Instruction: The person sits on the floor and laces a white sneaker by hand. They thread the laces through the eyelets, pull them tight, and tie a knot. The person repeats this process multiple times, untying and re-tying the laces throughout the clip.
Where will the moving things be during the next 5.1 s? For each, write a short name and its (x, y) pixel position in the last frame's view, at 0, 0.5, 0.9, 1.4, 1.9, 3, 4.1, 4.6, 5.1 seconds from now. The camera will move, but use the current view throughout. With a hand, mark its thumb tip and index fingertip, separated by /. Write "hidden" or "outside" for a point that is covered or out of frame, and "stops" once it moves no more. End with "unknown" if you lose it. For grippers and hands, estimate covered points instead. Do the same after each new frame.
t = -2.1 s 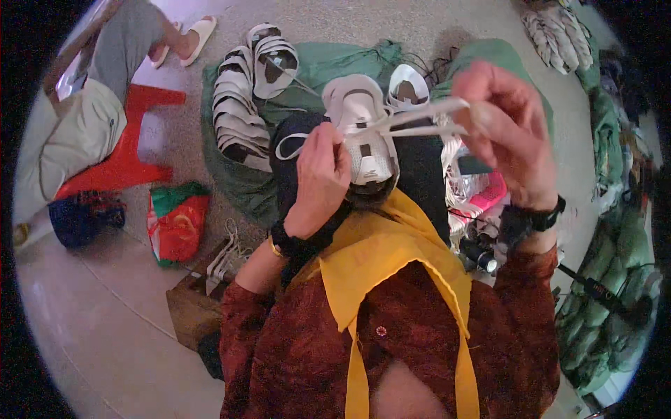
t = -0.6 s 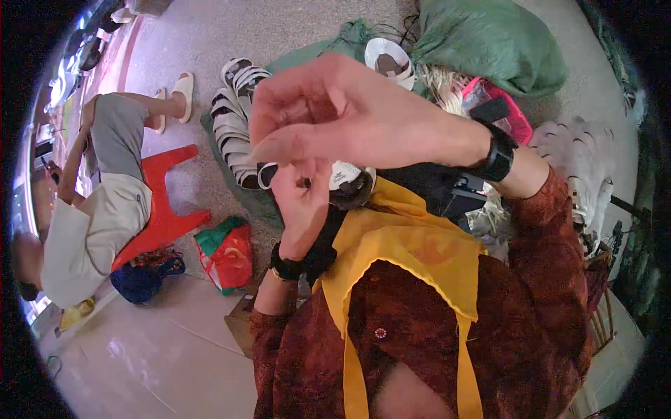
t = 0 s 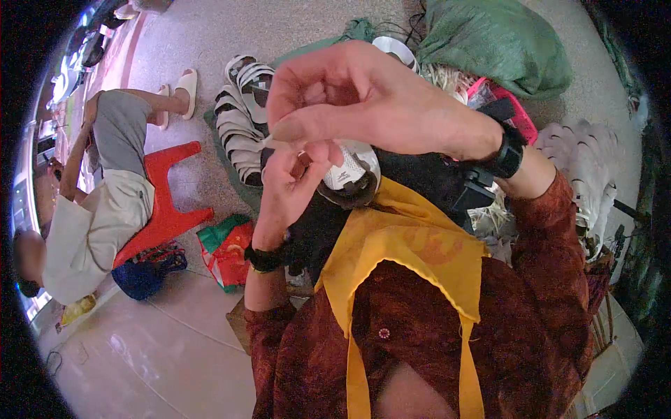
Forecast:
white shoelace: (268, 144) (297, 155) (347, 130) (337, 140) (325, 141) (335, 140) (330, 142) stops
left hand: (328, 156)/(322, 152) (321, 154)/(321, 139) (283, 161)/(294, 164) (219, 237)/(229, 246) (300, 150)/(292, 148) (322, 155)/(312, 152) (322, 161)/(312, 162) (312, 178)/(300, 178) (300, 168)/(293, 171)
right hand: (279, 140)/(278, 140) (301, 144)/(300, 150) (454, 78)/(446, 89) (539, 102)/(535, 106) (353, 127)/(354, 118) (373, 121)/(371, 111) (348, 134)/(351, 122) (358, 152)/(360, 141) (370, 140)/(361, 134)

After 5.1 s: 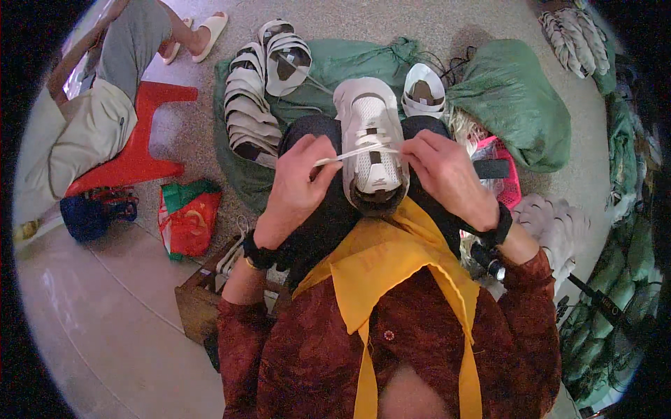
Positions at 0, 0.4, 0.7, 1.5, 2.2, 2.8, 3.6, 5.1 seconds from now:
left hand: (333, 158)/(326, 158) (298, 173)/(293, 170) (255, 187)/(250, 187) (169, 216)/(167, 215) (143, 183)/(143, 187) (336, 168)/(334, 169) (340, 160)/(336, 158) (346, 152)/(342, 154)
right hand: (413, 159)/(409, 150) (454, 159)/(453, 152) (506, 167)/(505, 159) (547, 173)/(546, 169) (537, 138)/(527, 135) (406, 138)/(403, 134) (404, 136)/(403, 132) (405, 147)/(416, 144)

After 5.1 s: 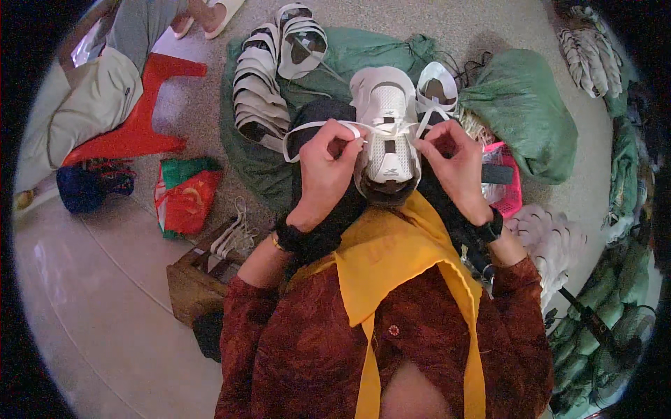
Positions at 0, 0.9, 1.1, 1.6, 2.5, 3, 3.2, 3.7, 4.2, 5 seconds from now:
white shoelace: (388, 129) (385, 131) (385, 131) (379, 129) (415, 136) (406, 127) (417, 133) (418, 133) (419, 153) (388, 145)
white sneaker: (386, 136) (384, 133) (385, 131) (384, 123) (387, 138) stops
left hand: (358, 140)/(353, 141) (359, 143)/(352, 145) (359, 145)/(356, 145) (364, 155)/(361, 142) (367, 150)/(360, 148) (404, 158)/(400, 151) (389, 156)/(383, 152) (383, 141)/(384, 134) (396, 166)/(391, 152) (291, 160)/(278, 163)
right hand: (418, 142)/(429, 140) (407, 164)/(406, 149) (406, 160)/(406, 148) (398, 160)/(395, 150) (501, 137)/(497, 144) (459, 123)/(445, 132) (498, 110)/(479, 121) (500, 117)/(480, 132) (484, 148)/(473, 162) (497, 167)/(493, 166)

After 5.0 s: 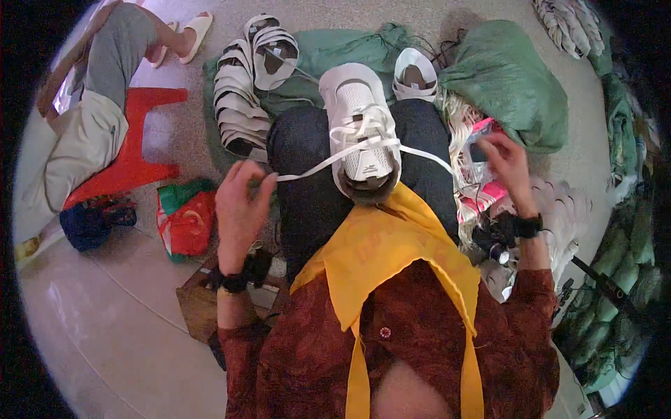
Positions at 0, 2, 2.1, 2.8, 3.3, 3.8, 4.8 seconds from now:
left hand: (271, 173)/(259, 178) (340, 146)/(335, 144) (341, 151)/(333, 149) (273, 186)/(263, 186) (268, 194)/(260, 193) (275, 195)/(267, 197) (332, 136)/(332, 122)
right hand: (484, 143)/(481, 143) (434, 164)/(438, 152) (417, 140)/(418, 122) (391, 150)/(398, 141) (406, 155)/(410, 151) (406, 165)/(408, 163) (430, 148)/(431, 150)

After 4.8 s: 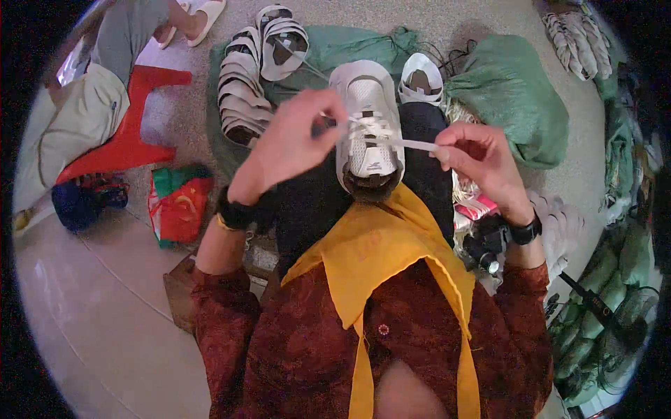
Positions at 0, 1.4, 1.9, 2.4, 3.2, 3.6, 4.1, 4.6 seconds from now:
white shoelace: (373, 135) (377, 131) (365, 144) (354, 142) (346, 124) (345, 122) (344, 119) (340, 119)
left hand: (339, 131)/(341, 116) (362, 151)/(361, 145) (312, 143)/(308, 140) (259, 129)/(249, 141) (350, 153)/(342, 151) (354, 149)/(348, 149) (355, 147)/(353, 145) (364, 147)/(362, 143)
right hand: (437, 151)/(436, 154) (396, 165)/(390, 164) (494, 187)/(493, 186) (413, 173)/(410, 173) (388, 180)/(377, 170) (394, 185)/(377, 177) (396, 185)/(381, 177) (398, 179)/(385, 172)

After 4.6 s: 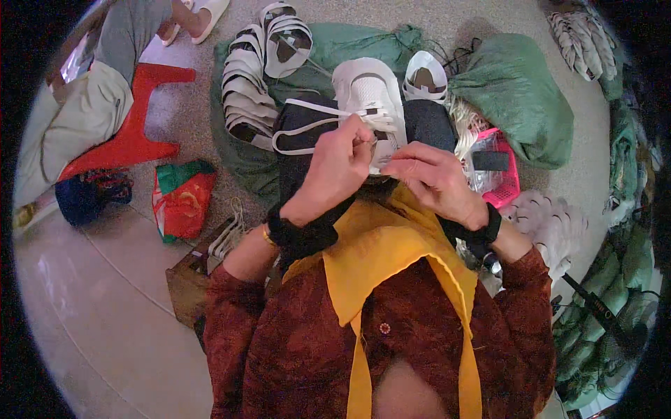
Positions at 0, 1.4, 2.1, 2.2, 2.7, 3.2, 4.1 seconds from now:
white shoelace: (344, 115) (320, 116) (365, 124) (366, 125) (385, 133) (381, 133) (381, 138)
white sneaker: (372, 126) (366, 107) (372, 128) stops
left hand: (367, 143)/(366, 140) (376, 140)/(369, 130) (301, 131)/(301, 117) (289, 125)/(288, 114) (354, 134)/(354, 124) (354, 139)/(353, 132) (334, 144)/(329, 144)
right hand: (401, 176)/(388, 169) (386, 137)/(384, 126) (456, 107)/(442, 110) (472, 102)/(461, 105) (563, 145)/(558, 145) (484, 134)/(479, 127) (489, 132)/(490, 167)

